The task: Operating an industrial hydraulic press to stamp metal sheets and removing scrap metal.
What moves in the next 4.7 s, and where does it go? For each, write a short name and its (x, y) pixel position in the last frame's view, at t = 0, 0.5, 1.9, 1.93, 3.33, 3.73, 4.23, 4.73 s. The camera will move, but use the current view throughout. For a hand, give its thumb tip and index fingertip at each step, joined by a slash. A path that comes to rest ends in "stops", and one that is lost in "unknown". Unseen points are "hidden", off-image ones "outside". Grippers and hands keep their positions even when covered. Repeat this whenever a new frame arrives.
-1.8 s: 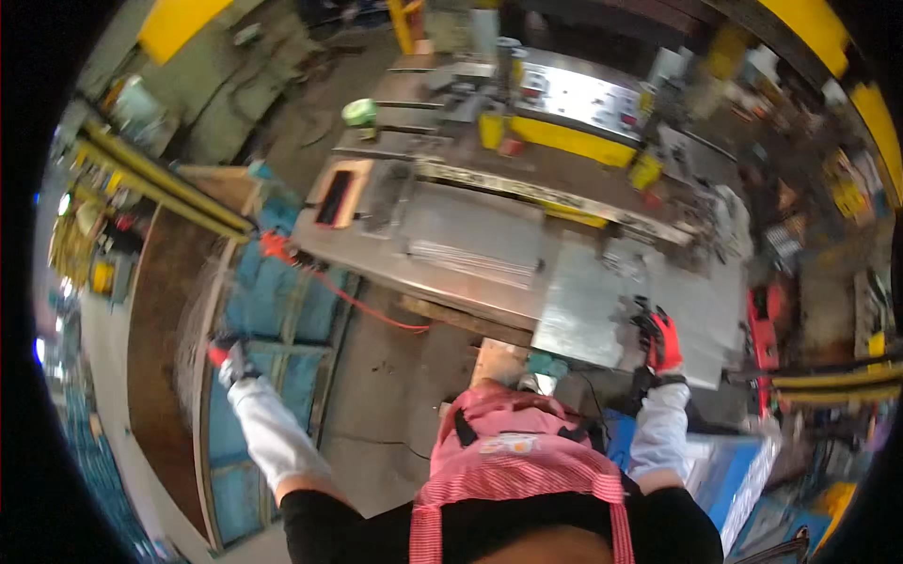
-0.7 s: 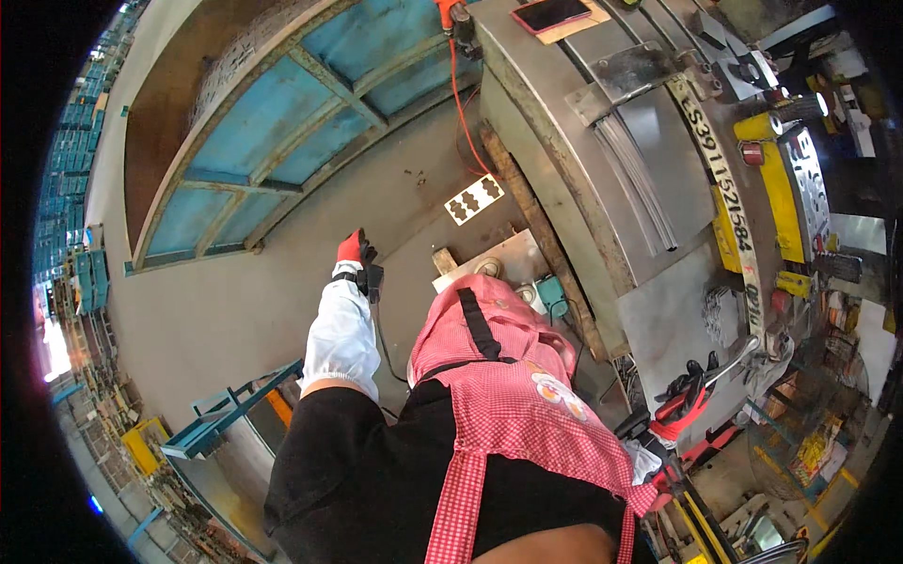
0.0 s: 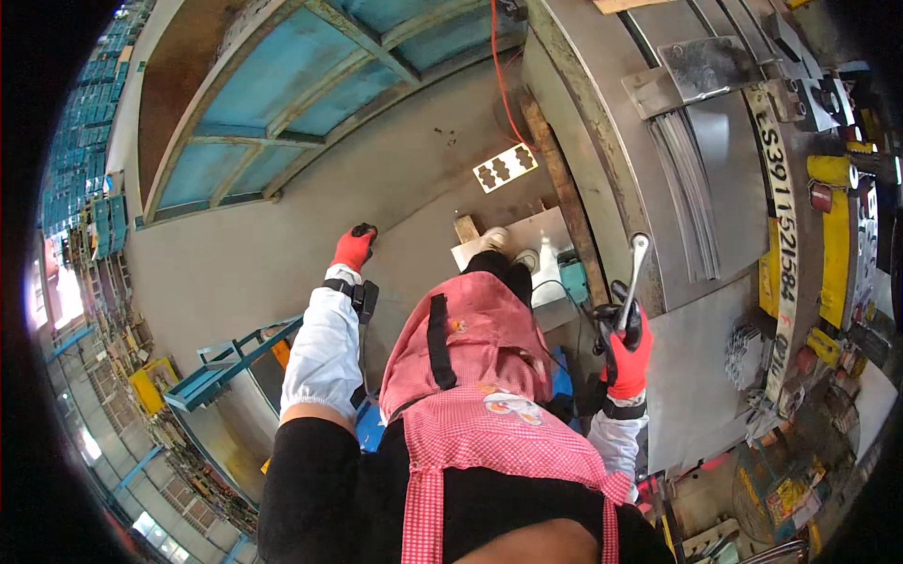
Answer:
metal magnetic pickup tool: (632, 282) (591, 288) (532, 266) (532, 263) (562, 377) (647, 378) (728, 312) (772, 304)
punched scrap metal sheet: (505, 166) (505, 166) (423, 194) (421, 188) hidden hidden hidden hidden
rectangular metal sheet: (721, 186) (721, 186) (721, 186) (721, 186) (721, 186) (721, 186) (721, 186) (758, 204)
left hand: (372, 237)/(373, 232) (434, 172)/(423, 155) (462, 191)/(460, 190) (453, 192)/(452, 190) (405, 193)/(415, 190) (488, 235)/(499, 226) (512, 239)/(522, 228) (650, 247)/(662, 243)
right hand: (608, 328)/(623, 294) (566, 322)/(581, 301) (527, 266)/(532, 262) (525, 267)/(530, 261) (516, 390)/(539, 377) (603, 406)/(630, 386) (694, 342)/(709, 322) (742, 324)/(743, 317)

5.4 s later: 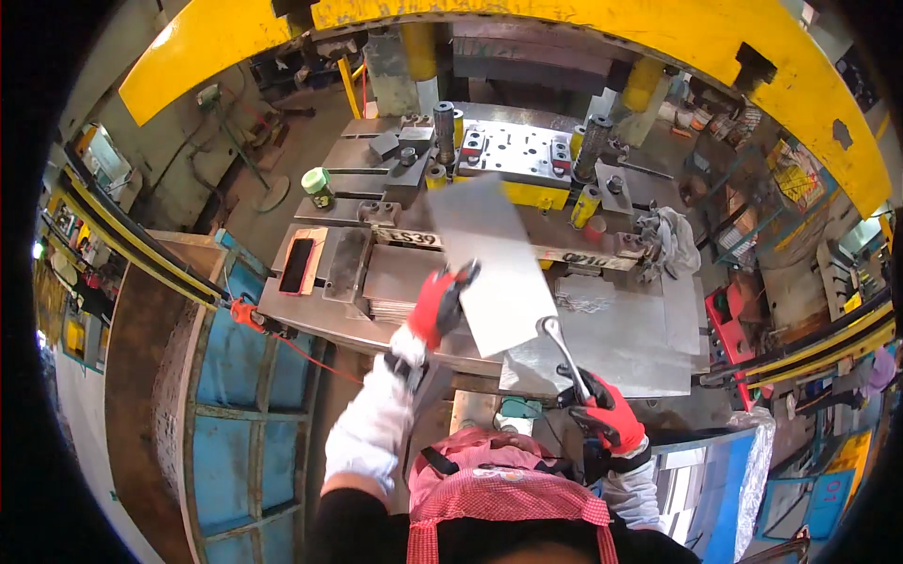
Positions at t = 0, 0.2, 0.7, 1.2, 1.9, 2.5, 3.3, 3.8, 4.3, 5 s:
metal magnetic pickup tool: (567, 360) (569, 302) (573, 265) (552, 259) (648, 332) (654, 341) stops
rectangular metal sheet: (491, 265) (530, 206) (526, 191) (520, 181) (518, 179) (514, 184) (516, 182) (516, 181) (514, 208) (515, 181)
left hand: (468, 296)/(472, 268) (503, 210)/(504, 203) (493, 234)/(511, 227) (494, 220)/(505, 218) (493, 216)/(502, 220) (494, 215)/(508, 218) (497, 214)/(510, 218) (497, 212)/(510, 215) stops
right hand: (574, 410)/(565, 371) (575, 356)/(570, 323) (585, 307)/(575, 287) (562, 293)/(552, 291) (628, 349)/(632, 338) (636, 352)/(631, 355) (637, 354)/(633, 354) (637, 352)/(633, 353) (638, 353)/(635, 355) (637, 351)/(638, 347)

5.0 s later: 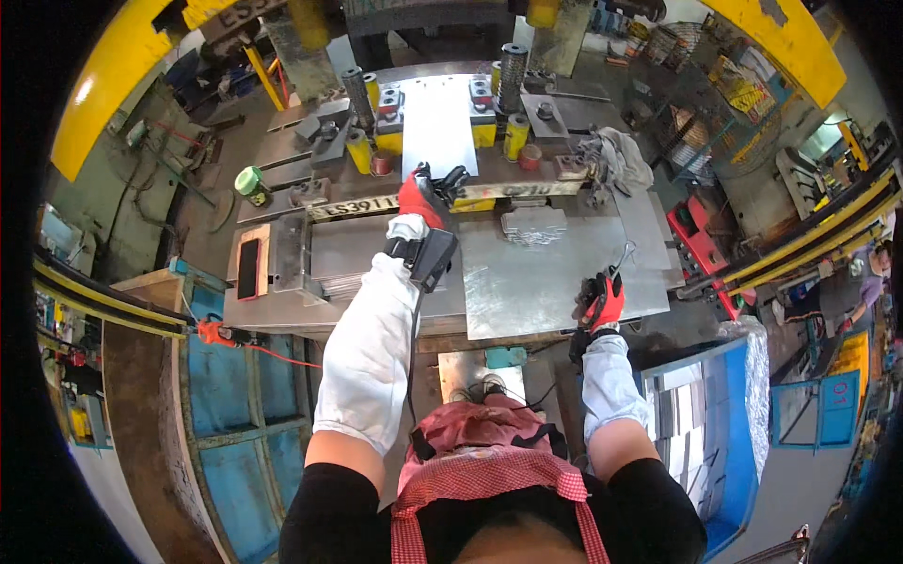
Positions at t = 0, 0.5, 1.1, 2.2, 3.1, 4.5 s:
metal magnetic pickup tool: (619, 264) (532, 170) (534, 148) (605, 267) stops
small stamped metal piece: hidden hidden (493, 120) (535, 222) stops
left hand: (421, 161)/(435, 161) (424, 161)/(445, 167) (418, 170)/(429, 171) (397, 202)/(400, 191) (367, 333)/(356, 312) (364, 333)/(354, 310)
right hand: (603, 275)/(604, 271) (533, 212)/(535, 187) (543, 193)/(535, 177) (590, 287)/(590, 277) stops

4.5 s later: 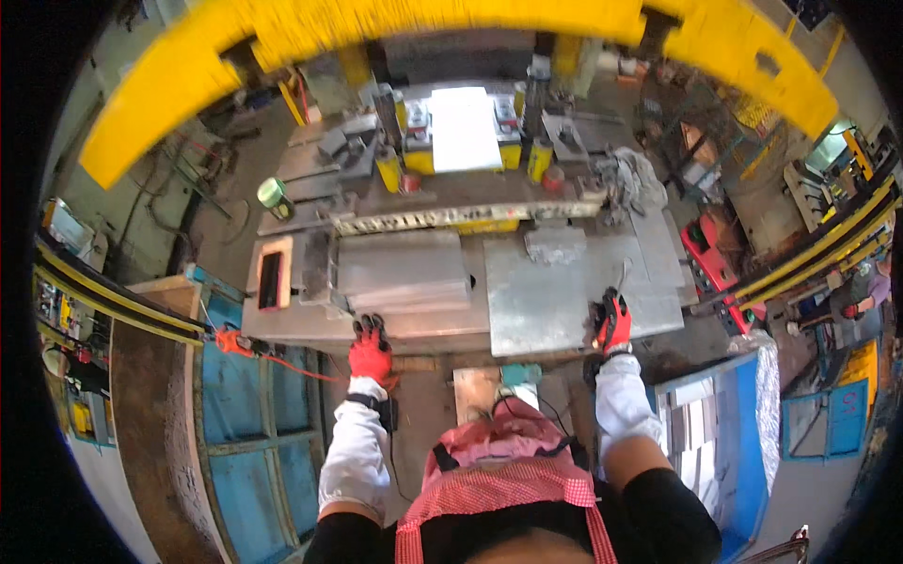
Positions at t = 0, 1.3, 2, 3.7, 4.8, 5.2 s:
metal magnetic pickup tool: (621, 283) (541, 122) (592, 260) (627, 266) (642, 287) (641, 289)
rectangular metal sheet: (464, 130) (464, 130) (446, 141) (467, 145) (463, 146) (464, 157)
small stamped metal piece: hidden (502, 92) (558, 243) stops
left hand: (386, 348)/(376, 325) (462, 203)/(467, 197) (429, 187)/(427, 179) (457, 194)/(475, 185) stops
right hand: (610, 296)/(608, 291) (548, 169)/(541, 150) (596, 286)/(591, 271) (608, 285)/(615, 272) (624, 295)/(621, 296) (625, 297)/(626, 294)

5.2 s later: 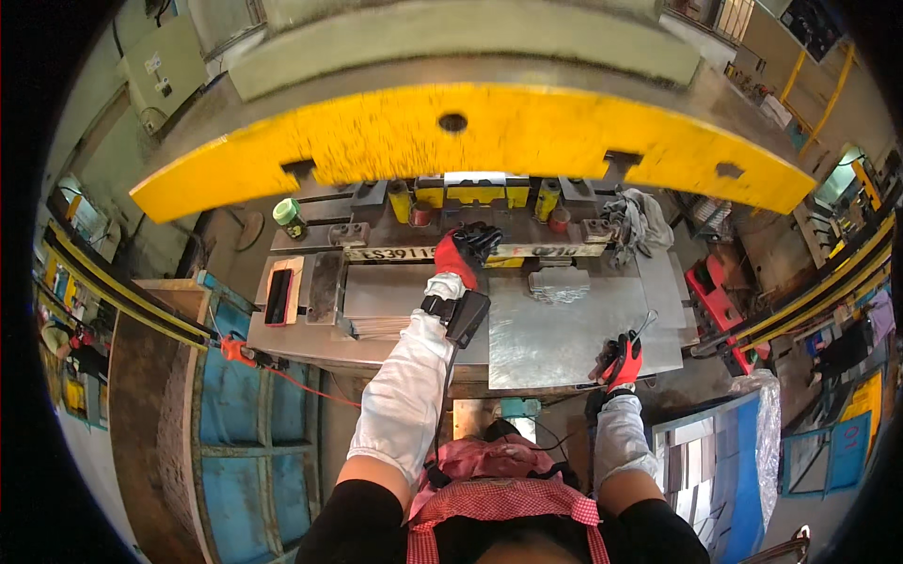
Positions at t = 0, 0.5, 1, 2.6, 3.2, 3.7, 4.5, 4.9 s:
metal magnetic pickup tool: (642, 330) (640, 327) (637, 332) (589, 297) (591, 296) (583, 300) (490, 284) (473, 281)
left hand: (466, 225)/(486, 223) (462, 226)/(477, 222) (471, 225)/(486, 223) (252, 404)/(260, 403) (362, 454)/(357, 449) (376, 455)/(372, 450) (392, 464)/(386, 458) (406, 351)/(416, 339)
right hand: (625, 338)/(627, 334) (626, 335)/(623, 339) (621, 342)/(621, 341) (603, 325)/(593, 314) (599, 327)/(593, 309) (592, 329)/(586, 317) (510, 313)/(504, 298) (498, 310)/(493, 304)

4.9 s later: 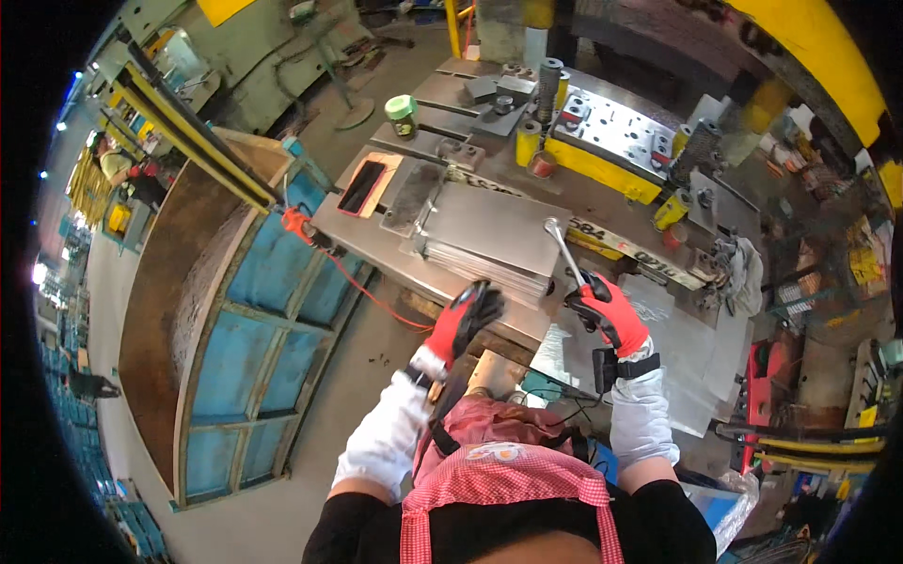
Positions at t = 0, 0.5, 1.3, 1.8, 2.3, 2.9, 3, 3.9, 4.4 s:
metal magnetic pickup tool: (567, 257) (578, 352) (610, 246) (613, 233) (696, 363) (690, 370) stops
rectangular metal sheet: (497, 228) (520, 256) (609, 167) (600, 160) (612, 164) stops
left hand: (469, 294)/(483, 285) (498, 279)/(505, 266) (579, 162)/(584, 169) (566, 194)/(572, 183) (580, 186)/(590, 187) stops
right hand: (578, 297)/(576, 288) (598, 404)/(590, 363) (598, 294)/(597, 274) (622, 280)/(615, 279) (672, 368)/(675, 362) (671, 372)/(666, 374) stops

